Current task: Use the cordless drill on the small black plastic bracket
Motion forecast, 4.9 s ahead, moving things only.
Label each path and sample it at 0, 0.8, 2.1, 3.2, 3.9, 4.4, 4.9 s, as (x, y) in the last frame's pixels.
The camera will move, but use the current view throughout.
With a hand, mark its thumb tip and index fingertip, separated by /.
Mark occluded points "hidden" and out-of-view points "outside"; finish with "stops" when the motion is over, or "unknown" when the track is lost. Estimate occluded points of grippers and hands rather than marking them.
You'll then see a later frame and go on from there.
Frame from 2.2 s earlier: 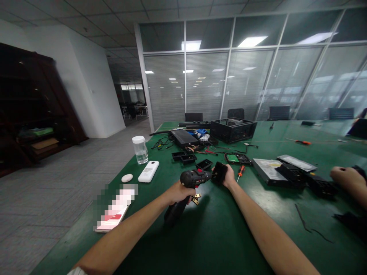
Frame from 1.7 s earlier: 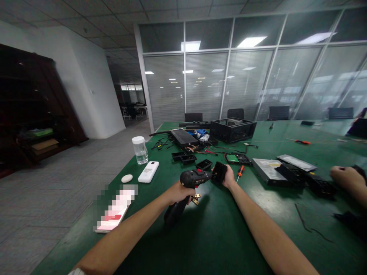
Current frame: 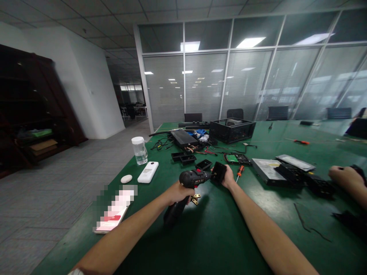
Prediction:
left hand: (196, 194)/(194, 199) (195, 197)/(195, 198) (195, 196)/(196, 193) stops

